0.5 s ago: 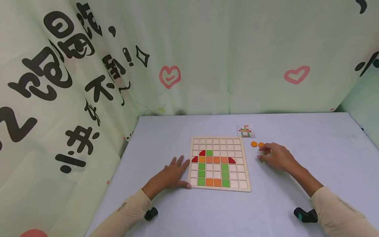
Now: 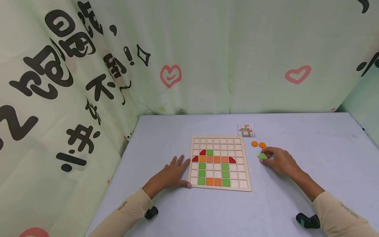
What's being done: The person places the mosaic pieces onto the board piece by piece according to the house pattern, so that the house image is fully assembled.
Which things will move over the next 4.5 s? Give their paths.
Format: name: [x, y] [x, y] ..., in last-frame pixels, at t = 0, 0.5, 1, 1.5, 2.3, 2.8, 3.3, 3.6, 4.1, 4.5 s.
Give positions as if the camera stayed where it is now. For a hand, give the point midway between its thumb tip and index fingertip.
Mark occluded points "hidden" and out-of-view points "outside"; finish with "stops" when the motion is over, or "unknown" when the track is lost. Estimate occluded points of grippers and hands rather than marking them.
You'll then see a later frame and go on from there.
green square tile: [262, 157] [260, 156] [250, 155] [240, 155] [223, 151] [218, 151] stops
right hand: [265, 157] [262, 155] [253, 154] [245, 153] [227, 150] [223, 150] [221, 151] [221, 152] [221, 151] [234, 149]

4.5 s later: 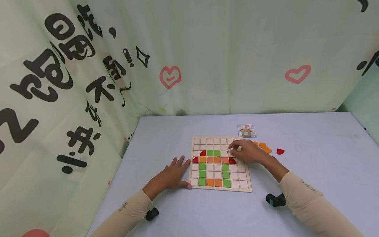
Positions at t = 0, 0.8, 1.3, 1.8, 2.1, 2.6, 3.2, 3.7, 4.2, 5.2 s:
red quarter-circle tile: [280, 151] [279, 152] [280, 152] [280, 154] [280, 155] [282, 155] [277, 155] [271, 157] [259, 158] [234, 155]
right hand: [234, 150] [277, 147] [281, 151] [283, 154] [283, 156] [283, 156] [276, 156] [272, 157] [262, 158] [238, 153]

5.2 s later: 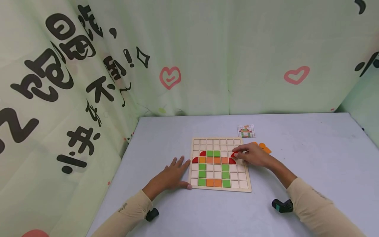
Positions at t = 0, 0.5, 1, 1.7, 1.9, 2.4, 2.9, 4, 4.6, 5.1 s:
red quarter-circle tile: [234, 155] [227, 152] [224, 152] stops
right hand: [238, 153] [231, 151] [228, 152] [229, 153] [230, 153] [229, 153] [237, 151] [269, 149] [268, 149] [262, 150]

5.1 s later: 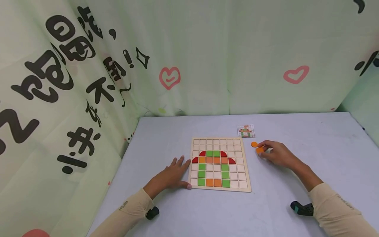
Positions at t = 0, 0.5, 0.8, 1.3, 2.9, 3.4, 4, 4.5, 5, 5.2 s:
orange square tile: [260, 151] [247, 152] [240, 149] [231, 148] [216, 147] stops
right hand: [262, 150] [250, 151] [243, 150] [234, 148] [220, 146] [220, 146] [221, 146] [239, 143] [255, 142] [257, 143]

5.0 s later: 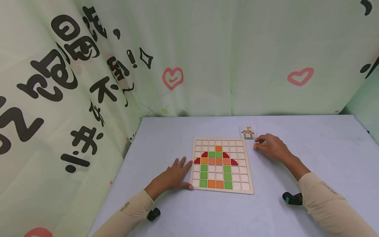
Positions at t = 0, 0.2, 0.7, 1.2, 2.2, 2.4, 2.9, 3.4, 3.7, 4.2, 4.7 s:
orange round tile: [256, 145] [257, 146] [257, 145] [256, 143] [238, 145] [235, 145] [226, 144] [221, 143] [220, 142] stops
right hand: [258, 144] [260, 144] [259, 145] [256, 144] [241, 146] [239, 145] [230, 142] [225, 141] [224, 142] stops

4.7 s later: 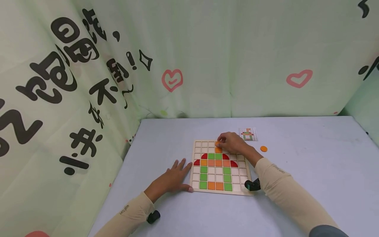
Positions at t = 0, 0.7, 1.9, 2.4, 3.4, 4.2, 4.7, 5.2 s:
orange round tile: [264, 149] hidden [264, 149] [263, 149] [247, 146] [232, 144] [227, 144] hidden
right hand: [221, 142] [237, 145] [267, 148] [265, 148] [250, 145] [235, 144] [230, 144] unknown

